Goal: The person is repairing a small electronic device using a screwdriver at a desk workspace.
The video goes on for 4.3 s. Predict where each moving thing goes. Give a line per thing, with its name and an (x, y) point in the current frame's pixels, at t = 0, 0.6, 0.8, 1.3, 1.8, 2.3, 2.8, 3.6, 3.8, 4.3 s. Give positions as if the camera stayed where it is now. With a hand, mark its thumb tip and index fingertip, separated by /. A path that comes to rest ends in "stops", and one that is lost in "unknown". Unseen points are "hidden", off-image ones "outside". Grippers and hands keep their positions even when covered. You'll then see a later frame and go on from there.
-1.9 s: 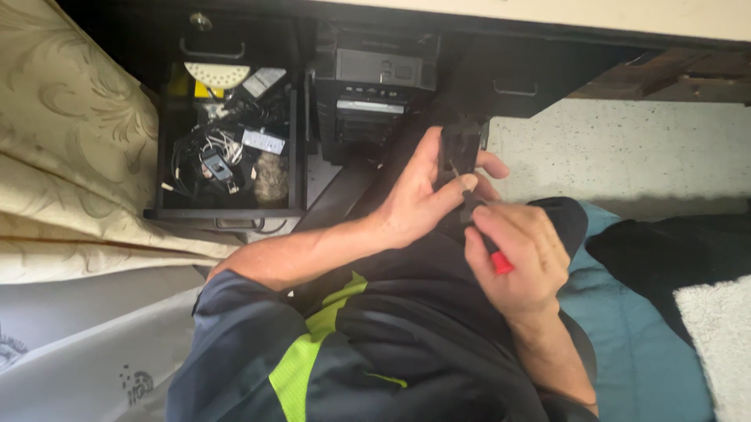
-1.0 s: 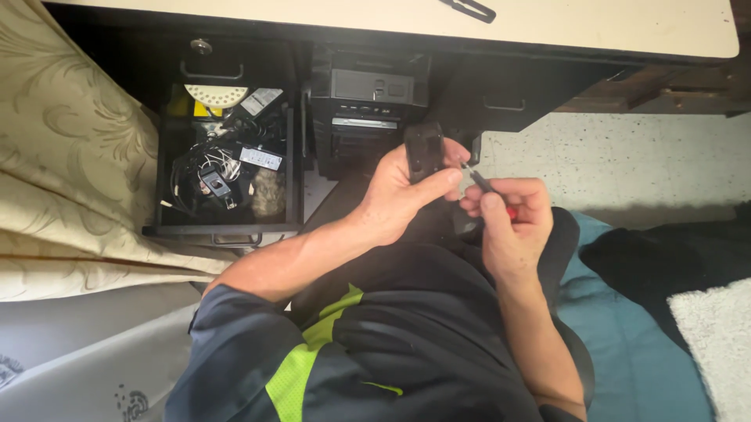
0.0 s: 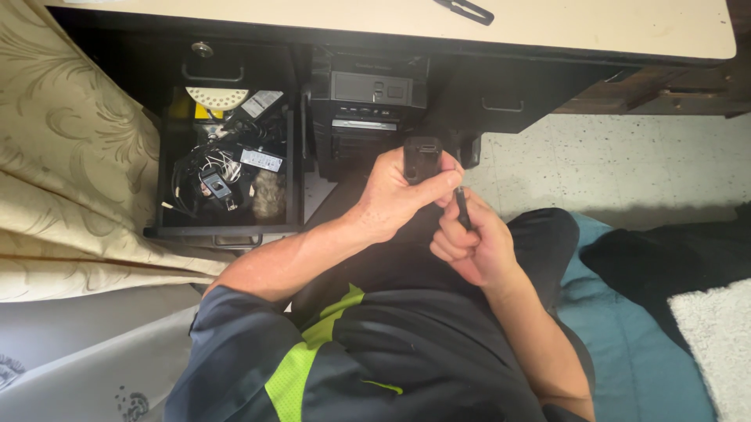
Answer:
small black electronic device: (421, 159) (416, 158) (415, 160) (414, 160) (404, 141) (417, 161) (426, 158) (416, 132) (419, 138) (427, 150)
black screwdriver with red cap: (462, 209) (462, 194) (464, 194) (467, 196) (473, 193) (471, 200) (486, 164) (448, 141) (449, 145) (457, 160)
black thread snips: (467, 9) (467, 9) (467, 9) (467, 9) (467, 9) (467, 9) (467, 9) outside outside (512, 35)
left hand: (453, 178)/(453, 175) (450, 175)/(446, 170) (450, 177)/(446, 171) (450, 177)/(447, 172) (435, 155)/(436, 154) (442, 167)/(445, 164) (454, 173)/(449, 172) (446, 139)/(451, 136) (448, 148)/(452, 140) (455, 160)/(466, 144)
right hand: (468, 199)/(454, 213) (469, 204)/(458, 199) (469, 205)/(465, 196) (470, 208)/(470, 197) (472, 205)/(478, 196) (472, 207)/(481, 194) (491, 183)/(500, 162) (486, 25)/outside (474, 11)/outside (500, 68)/(512, 51)

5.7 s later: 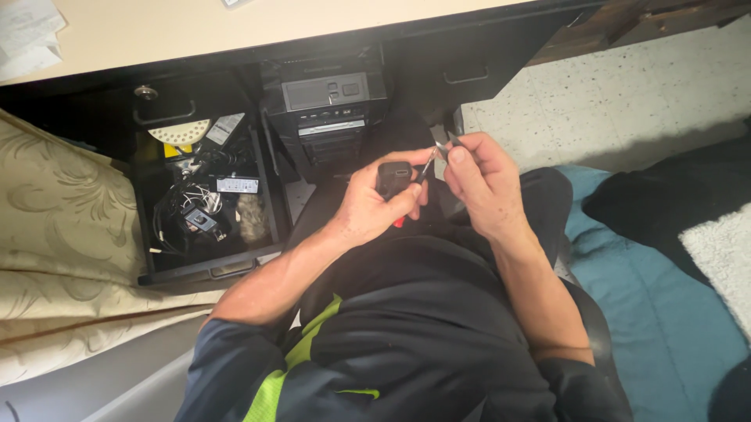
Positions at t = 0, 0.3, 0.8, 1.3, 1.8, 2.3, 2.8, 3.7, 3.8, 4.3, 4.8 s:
black thread snips: (448, 147) (484, 138) (458, 155) (458, 165) (501, 138) (449, 165) (451, 160) (446, 163) (446, 164) (449, 165) (458, 144)
left hand: (416, 190)/(430, 156) (418, 192)/(431, 157) (420, 200)/(436, 162) (417, 201)/(436, 161) (421, 198)/(432, 168) (417, 193)/(429, 177) (421, 188)/(429, 168) (420, 197)/(429, 174) (426, 198)/(430, 176) (416, 187)/(427, 180) (417, 190)/(428, 186)
right hand: (456, 153)/(447, 154) (494, 138)/(487, 142) (459, 160)/(455, 163) (462, 169)/(459, 169) (507, 136)/(500, 142) (452, 169)/(453, 172) (456, 167)/(460, 168) (446, 169)/(453, 171) (445, 169)/(451, 171) (451, 167)/(451, 165) (460, 151)/(461, 145)

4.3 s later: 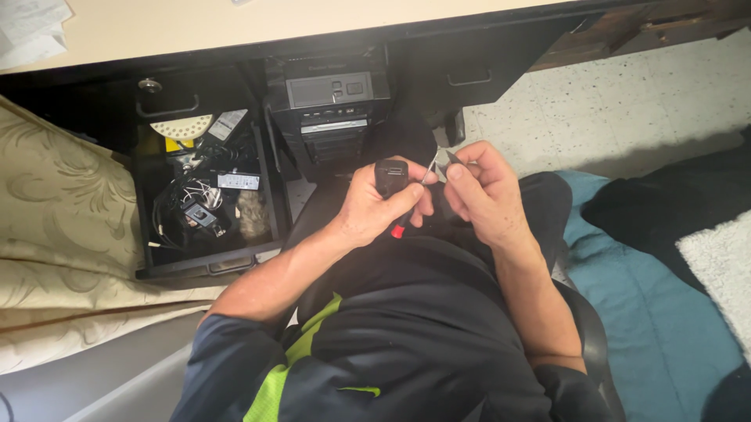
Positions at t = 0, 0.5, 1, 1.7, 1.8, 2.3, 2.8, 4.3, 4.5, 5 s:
small black electronic device: (391, 178) (393, 183) (386, 179) (379, 172) (374, 169) (377, 169) (379, 164) (379, 154) (377, 154) (375, 161)
black screwdriver with red cap: (417, 193) (418, 198) (415, 200) (407, 199) (401, 192) (404, 192) (408, 183) (459, 175) (458, 176) (458, 183)
black thread snips: (453, 165) (463, 145) (448, 166) (501, 94) (498, 96) (419, 4) outside outside outside hidden
left hand: (419, 188)/(430, 181) (419, 191)/(431, 187) (416, 193)/(432, 190) (408, 187)/(421, 186) (405, 181)/(417, 180) (407, 178)/(416, 171) (406, 167)/(413, 160) (403, 157)/(416, 148) (403, 158)/(417, 148) (336, 124)/(403, 139)
right hand: (454, 169)/(454, 167) (463, 153)/(464, 147) (453, 170)/(453, 165) (502, 99)/(501, 105) (503, 96)/(500, 105) (407, 22)/outside (427, 13)/outside (458, 182)/(464, 166) (454, 184)/(467, 169) (456, 184)/(462, 172)

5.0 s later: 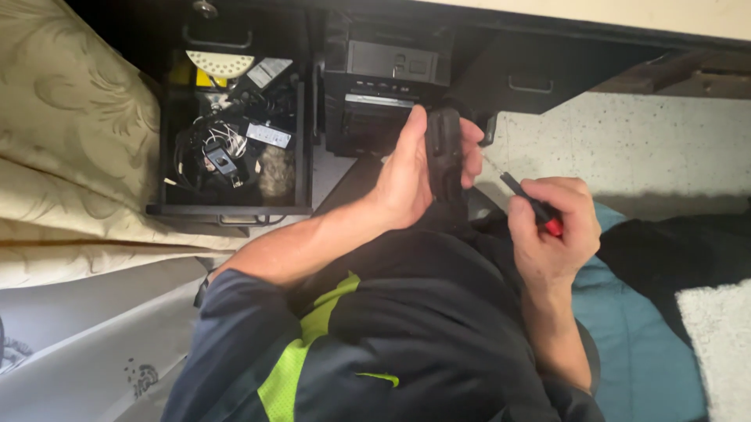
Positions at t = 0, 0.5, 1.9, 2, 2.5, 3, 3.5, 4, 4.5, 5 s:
small black electronic device: (444, 152) (451, 153) (437, 141) (437, 140) (437, 142) (439, 141) (442, 143) stops
black screwdriver with red cap: (523, 196) (491, 198) (463, 178) (460, 174) (462, 177) (462, 176) (462, 180) (464, 183) (470, 185) (471, 185)
left hand: (415, 105)/(478, 137) (426, 107)/(479, 143) (404, 100)/(465, 132) (402, 101)/(463, 130) (402, 107)/(462, 133) (404, 109)/(463, 133) (406, 110)/(466, 136) stops
right hand: (518, 195)/(533, 186) (486, 196)/(497, 189) (463, 174)/(480, 186) (462, 172)/(479, 187) (458, 175)/(479, 183) (455, 178)/(473, 178) (459, 187)/(474, 183) (458, 181)/(475, 172) (465, 183)/(484, 177) (459, 189)/(489, 177)

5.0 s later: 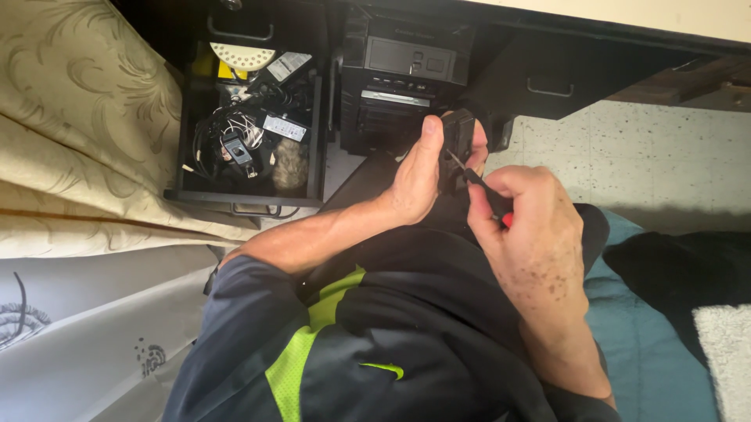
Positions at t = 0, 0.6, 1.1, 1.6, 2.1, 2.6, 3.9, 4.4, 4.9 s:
small black electronic device: (458, 145) (454, 145) (453, 143) (450, 144) (426, 129) (415, 121) stops
black screwdriver with red cap: (481, 188) (476, 182) (478, 184) (473, 181) (470, 178) (459, 171) (456, 168) (460, 166) (463, 169)
left hand: (425, 118)/(478, 146) (425, 115)/(477, 137) (421, 112)/(472, 139) (417, 115)/(473, 137) (377, 108)/(453, 131) (361, 92)/(440, 120) (363, 93)/(441, 113) (363, 91)/(440, 125) (364, 95)/(442, 114)
right hand: (469, 191)/(499, 179) (487, 176)/(500, 170) (469, 192)/(494, 178) (496, 184)/(504, 168) (488, 169)/(507, 155) (475, 159)/(494, 156) (451, 171)/(488, 128) (459, 171)/(501, 141) (451, 174)/(501, 130)

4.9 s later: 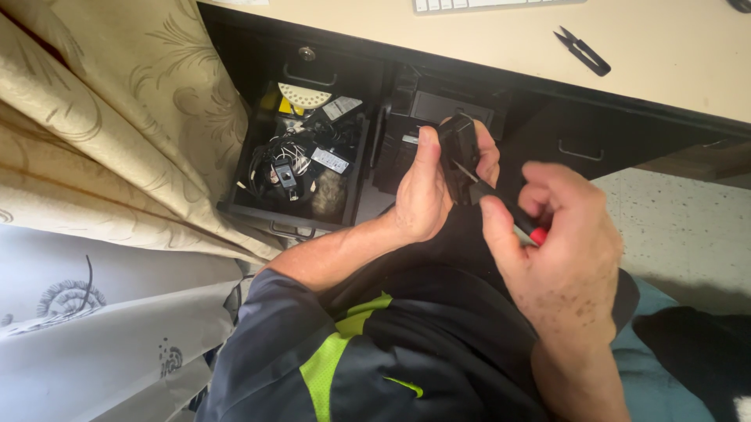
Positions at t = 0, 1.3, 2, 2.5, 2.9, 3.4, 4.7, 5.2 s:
small black electronic device: (459, 156) (459, 156) (449, 141) (437, 127) (443, 131) stops
black screwdriver with red cap: (499, 200) (497, 202) (494, 192) (482, 165) (489, 171) (488, 172) (495, 175) (496, 172)
left hand: (419, 129)/(483, 152) (421, 129)/(483, 147) (415, 126)/(475, 138) (396, 97)/(464, 110) (406, 100)/(471, 115) (408, 101)/(470, 124) (413, 111)/(473, 117) (410, 113)/(468, 114)
right hand: (487, 204)/(536, 170) (486, 209)/(532, 178) (483, 194)/(528, 164) (492, 164)/(525, 135) (480, 173)/(528, 135) (482, 177)/(524, 141) (495, 179)/(530, 157) (514, 168)/(537, 150)

